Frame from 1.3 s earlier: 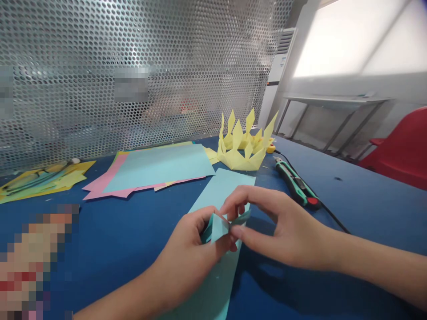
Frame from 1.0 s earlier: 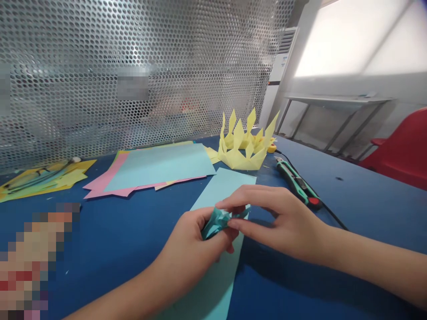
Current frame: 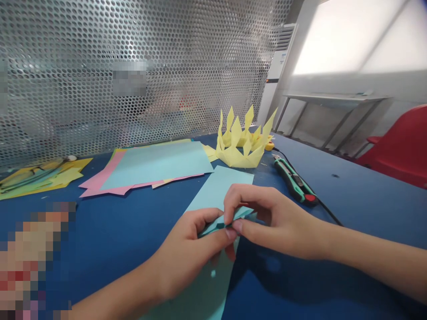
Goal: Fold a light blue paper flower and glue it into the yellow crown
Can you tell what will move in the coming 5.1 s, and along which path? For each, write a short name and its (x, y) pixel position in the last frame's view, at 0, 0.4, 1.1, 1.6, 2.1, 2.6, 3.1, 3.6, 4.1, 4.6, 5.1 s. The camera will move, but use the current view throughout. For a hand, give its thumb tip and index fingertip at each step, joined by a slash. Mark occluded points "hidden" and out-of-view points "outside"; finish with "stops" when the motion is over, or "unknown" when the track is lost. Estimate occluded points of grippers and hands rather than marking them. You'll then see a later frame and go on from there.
light blue paper flower: (224, 221) (224, 223) (214, 223) (217, 220) (219, 197) (216, 203) (215, 205) (216, 204) (218, 209) (222, 206) (224, 203)
left hand: (244, 233)/(236, 241) (239, 232)/(236, 246) (233, 219)/(235, 230) (235, 225)/(223, 216) (225, 205)/(217, 208) (229, 213)/(226, 206) (229, 215)/(220, 217) (224, 215)/(219, 211) (226, 224)/(228, 211) (235, 218)/(220, 206) (236, 210)/(221, 220)
right hand: (238, 227)/(232, 230) (241, 228)/(233, 235) (222, 212)/(225, 225) (221, 218)/(226, 216) (223, 205)/(222, 212) (220, 212)/(223, 221) (217, 225)/(221, 217) (218, 224)/(221, 218) (217, 230)/(228, 225) (217, 224)/(235, 222) (219, 210)/(242, 220)

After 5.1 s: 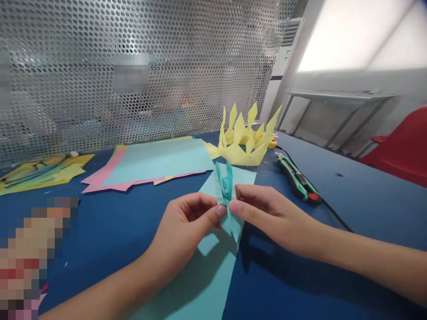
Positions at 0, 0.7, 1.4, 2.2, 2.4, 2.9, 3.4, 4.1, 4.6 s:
light blue paper flower: (227, 200) (234, 206) (229, 202) (231, 214) (228, 206) (233, 209) (231, 211) (218, 196) (220, 197)
left hand: (239, 207)/(224, 217) (234, 207)/(227, 231) (230, 200)/(220, 215) (233, 205)/(221, 219) (229, 198)/(220, 211) (233, 206)/(227, 215) (235, 207)/(237, 223) (223, 198)/(221, 203) (221, 201)/(221, 219)
right hand: (222, 206)/(244, 217) (225, 210)/(238, 232) (220, 222)/(243, 235) (231, 209)/(235, 218) (231, 202)/(233, 211) (231, 209)/(234, 215) (229, 212)/(231, 207) (225, 205)/(228, 204) (226, 208)/(229, 206)

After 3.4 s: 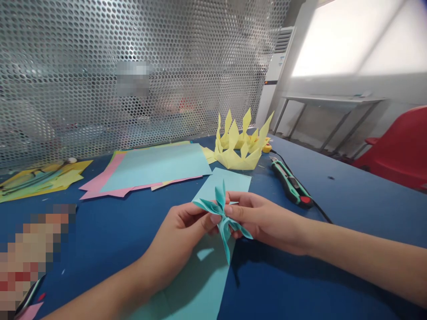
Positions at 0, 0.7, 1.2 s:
light blue paper flower: (223, 216) (211, 202) (213, 202)
left hand: (226, 212)/(229, 227) (215, 204)/(214, 208) (214, 206)/(213, 224)

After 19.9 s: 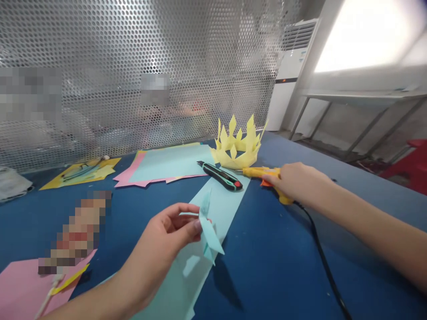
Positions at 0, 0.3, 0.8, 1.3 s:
light blue paper flower: (207, 228) (213, 209) (216, 205) (221, 196)
left hand: (205, 215)/(199, 214) (212, 198)/(209, 197) (221, 203)/(216, 195) (217, 194)/(214, 192)
right hand: (261, 166)/(259, 160) (225, 197)/(222, 179) (218, 223)/(211, 187) (224, 203)/(213, 181)

